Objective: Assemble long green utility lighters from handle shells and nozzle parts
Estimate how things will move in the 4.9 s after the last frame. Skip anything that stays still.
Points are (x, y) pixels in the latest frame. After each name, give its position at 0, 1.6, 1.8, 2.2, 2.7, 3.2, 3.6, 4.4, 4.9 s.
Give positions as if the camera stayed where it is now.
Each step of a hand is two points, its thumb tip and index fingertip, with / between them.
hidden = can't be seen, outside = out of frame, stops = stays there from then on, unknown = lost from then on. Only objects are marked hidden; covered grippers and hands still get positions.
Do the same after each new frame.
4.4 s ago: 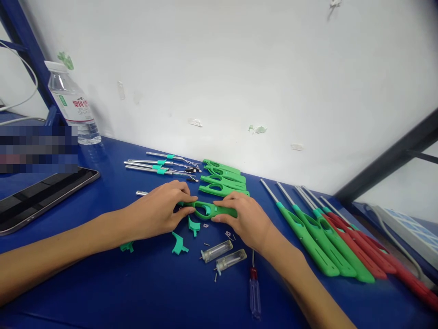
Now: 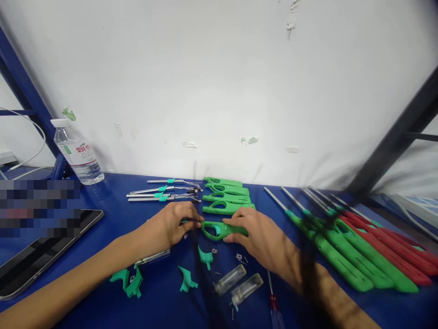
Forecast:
green utility lighter: (218, 230) (220, 212) (219, 212) (218, 215) (220, 221) (218, 221) (218, 213) (212, 218) (210, 211)
left hand: (198, 223)/(203, 226) (195, 213)/(200, 206) (195, 213)/(202, 205) (195, 213)/(206, 203) (191, 221)/(206, 213) (190, 217)/(210, 210) (200, 218)/(205, 212) (205, 224)/(209, 200) (201, 218)/(201, 200)
right hand: (225, 237)/(220, 222) (230, 214)/(234, 219) unknown

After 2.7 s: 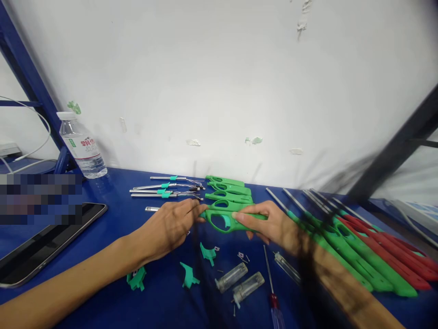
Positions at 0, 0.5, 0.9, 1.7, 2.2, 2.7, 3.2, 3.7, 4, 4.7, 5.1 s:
green utility lighter: (223, 218) (221, 219) (221, 210) (215, 215) (212, 209) (212, 210) (209, 204) (197, 183) (196, 180) (211, 212) (212, 212)
small metal screw: (247, 258) (247, 258) (247, 258) (247, 258) (247, 258) (245, 255) (246, 243) (245, 217) (251, 198) (242, 204) (241, 205)
left hand: (194, 217)/(209, 210) (193, 214)/(213, 207) (203, 215)/(207, 209) (208, 221)/(212, 197) (204, 215)/(203, 197) (206, 216)/(205, 199) (206, 211)/(203, 194) (195, 189)/(188, 176) (194, 187)/(186, 174) (207, 218)/(207, 200) (209, 217)/(207, 201)
right hand: (232, 217)/(241, 234) (229, 214)/(243, 236) (232, 205)/(230, 213) (242, 202)/(242, 201) (253, 266)/(249, 253) (245, 259)/(245, 256) (243, 244)/(246, 244) (244, 215)/(247, 217) (250, 197)/(253, 201) (243, 202)/(244, 210) (241, 203)/(243, 210)

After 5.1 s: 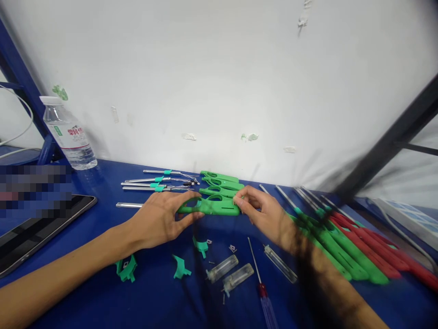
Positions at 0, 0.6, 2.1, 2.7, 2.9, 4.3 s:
right hand: (235, 199)/(236, 206) (235, 198)/(235, 204) (234, 200)/(231, 198) (234, 201)/(228, 201) (235, 197)/(228, 199) (249, 247)/(255, 252)

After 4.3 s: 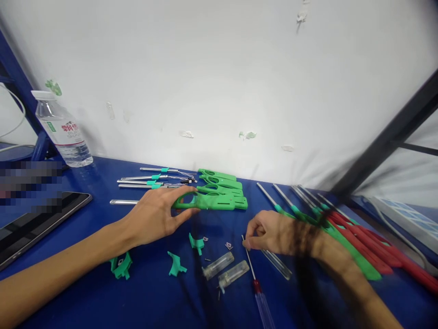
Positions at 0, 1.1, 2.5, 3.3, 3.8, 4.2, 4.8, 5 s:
green utility lighter: (202, 201) (201, 202) (198, 198) (197, 199) (197, 199) (196, 198) (194, 195) (194, 194)
red and clear handled screwdriver: (257, 286) hidden (258, 204) (250, 207) (244, 207) (241, 206) (245, 202) (245, 201)
left hand: (199, 208)/(197, 191) (198, 209)/(198, 192) (194, 207)/(194, 189) (193, 207)/(193, 189) (193, 207)/(193, 189) (192, 206)/(193, 188) (191, 203)/(191, 186) (191, 202)/(191, 185)

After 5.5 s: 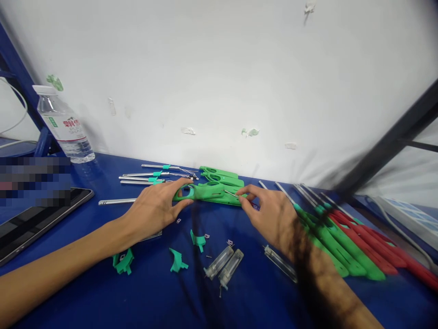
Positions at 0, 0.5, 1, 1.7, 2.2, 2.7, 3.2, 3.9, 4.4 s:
green utility lighter: (196, 192) (195, 192) (196, 192) (196, 188) (198, 187) (195, 184) (197, 186) (193, 182) (193, 184)
red and clear handled screwdriver: (247, 199) (247, 200) (248, 200) (247, 197) (249, 197) (248, 194) (246, 197) (243, 188) (243, 192)
left hand: (193, 199)/(193, 182) (193, 199)/(192, 182) (194, 200)/(193, 184) (190, 195)/(194, 177) (190, 195)/(197, 177) (187, 193)/(194, 174) (189, 195)/(195, 176) (185, 191)/(190, 173) (186, 191)/(191, 174)
right hand: (242, 197)/(236, 195) (243, 198)/(236, 197) (243, 198)/(236, 195) (238, 194)/(238, 193) (243, 192)/(245, 191) (243, 191)/(245, 191) (235, 192)/(245, 197) (245, 190)/(244, 187) (240, 189)/(241, 194)

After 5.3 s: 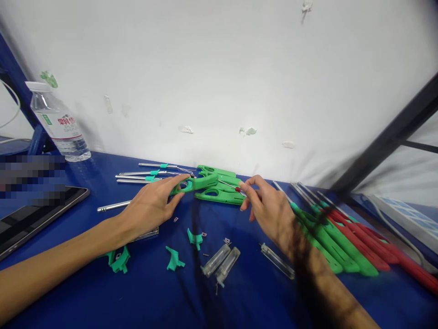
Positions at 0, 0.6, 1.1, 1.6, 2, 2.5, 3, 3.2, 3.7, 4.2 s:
right hand: (240, 183)/(242, 193) (239, 192)/(235, 190) (237, 189)/(239, 186) (238, 196)/(244, 198) (236, 195)/(238, 203) (229, 194)/(236, 201) (229, 199)/(234, 199) (233, 198)/(233, 195) (236, 193)/(231, 196) (233, 196)/(232, 197)

